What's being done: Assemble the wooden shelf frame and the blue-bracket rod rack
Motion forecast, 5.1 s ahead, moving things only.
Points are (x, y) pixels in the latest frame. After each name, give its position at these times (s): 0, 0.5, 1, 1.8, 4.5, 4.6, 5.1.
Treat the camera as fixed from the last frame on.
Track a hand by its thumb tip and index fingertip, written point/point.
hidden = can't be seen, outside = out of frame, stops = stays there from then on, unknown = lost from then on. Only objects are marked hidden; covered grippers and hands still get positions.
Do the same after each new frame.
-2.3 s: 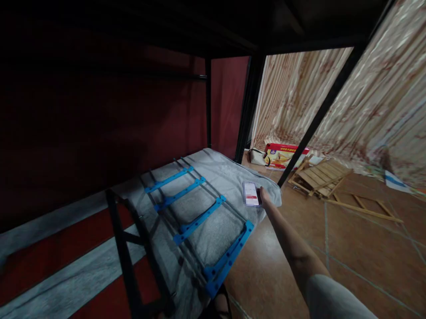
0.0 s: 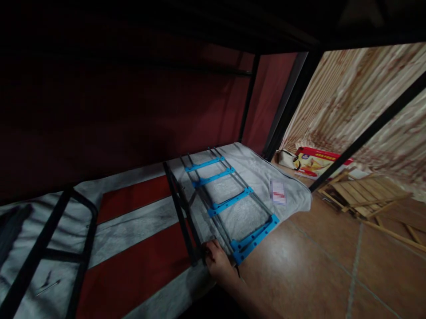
black metal side frame: (60, 254) (49, 264) (33, 279) (56, 265) (61, 258) (59, 256) (59, 255)
red-brown wooden board: (136, 270) (136, 270) (136, 270) (136, 270) (135, 278) (135, 277) (111, 312)
right hand: (210, 259)/(201, 248) (210, 259)/(202, 249) (212, 263)/(209, 253) (177, 312)/(173, 310) (141, 239)/(153, 234) (135, 247)/(151, 236) (129, 277)/(135, 261)

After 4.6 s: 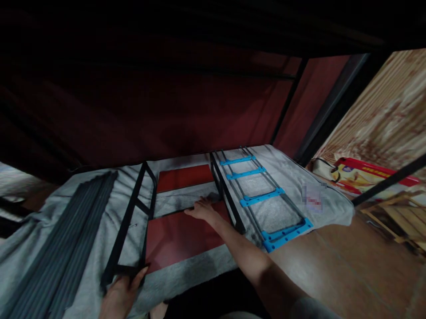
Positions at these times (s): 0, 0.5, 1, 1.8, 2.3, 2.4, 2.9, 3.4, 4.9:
black metal side frame: (138, 206) (138, 206) (137, 207) (141, 208) (142, 208) (143, 210) (144, 213) (145, 216) (144, 219)
red-brown wooden board: (188, 233) (184, 243) (185, 243) (182, 255) (188, 254) (190, 254) (187, 256) (192, 255) (196, 250)
left hand: (140, 275)/(141, 273) (142, 273)/(133, 284) (139, 275)/(135, 281) (139, 277)/(139, 278) (137, 282)/(140, 280) (138, 281)/(141, 282) (134, 286)/(142, 282) (133, 286)/(140, 285) (136, 286)/(143, 287)
right hand: (185, 213)/(193, 209) (187, 230)/(189, 221) (202, 229)/(188, 221) (222, 238)/(218, 238) (224, 236)/(223, 234) (224, 238)/(221, 234) (222, 241)/(219, 237) (225, 241)/(222, 236) (229, 236)/(229, 232)

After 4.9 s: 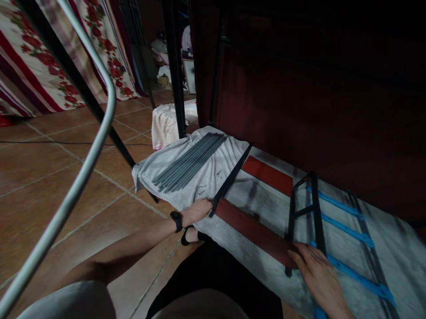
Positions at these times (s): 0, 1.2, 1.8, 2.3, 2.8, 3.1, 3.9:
left hand: (207, 209)/(208, 213) (208, 208)/(209, 214) (209, 209)/(209, 212) (209, 208)/(211, 211) (213, 211)/(213, 210) (216, 211)/(214, 206) (215, 209)/(212, 209)

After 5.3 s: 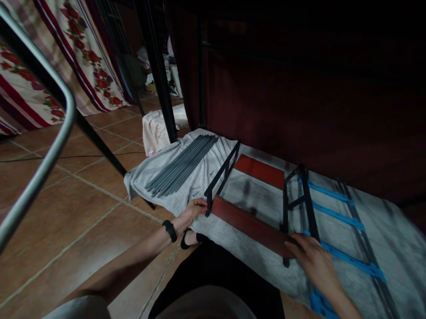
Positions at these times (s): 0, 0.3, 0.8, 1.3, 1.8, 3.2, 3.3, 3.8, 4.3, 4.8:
left hand: (209, 210)/(208, 207) (209, 211)/(208, 208) (209, 212)/(208, 208) (208, 213)/(209, 209) (210, 209)/(219, 196) (219, 207)/(219, 188) (219, 207)/(215, 184) (208, 216)/(214, 195) (196, 195)/(199, 196) (204, 192)/(205, 189)
right hand: (288, 244)/(286, 239) (288, 244)/(286, 239) (287, 245)/(286, 240) (286, 244)/(285, 241) (285, 244)/(282, 239) (268, 240)/(263, 224) (259, 234)/(254, 217) (216, 207)/(206, 192) stops

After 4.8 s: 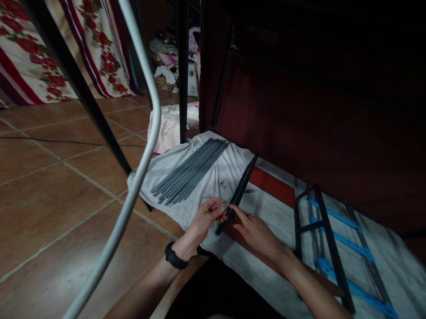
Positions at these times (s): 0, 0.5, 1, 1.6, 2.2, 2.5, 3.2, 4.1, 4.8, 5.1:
red-brown wooden board: (278, 259) (273, 259) (271, 260) (270, 259) (282, 260) (284, 260) (286, 260) (288, 262) (284, 261) (281, 261)
small screw: (224, 206) (225, 208) (226, 210) (230, 208) (231, 210) (232, 210) (230, 213) stops
left hand: (227, 208)/(225, 204) (226, 212)/(229, 208) (223, 211)/(227, 216) (228, 210)/(230, 213) (230, 212)/(231, 214) (233, 214)/(231, 213) stops
right hand: (236, 225)/(229, 207) (237, 226)/(230, 207) (237, 227)/(231, 207) (237, 226)/(231, 207) (240, 223)/(236, 216) stops

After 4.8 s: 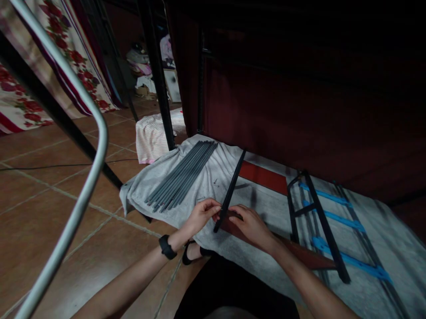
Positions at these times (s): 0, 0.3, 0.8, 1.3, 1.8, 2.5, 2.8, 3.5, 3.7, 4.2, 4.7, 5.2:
red-brown wooden board: (275, 245) (271, 245) (266, 245) (263, 247) (264, 247) (267, 249) (263, 249) (256, 249) (256, 249) (263, 247) (274, 248) (277, 247)

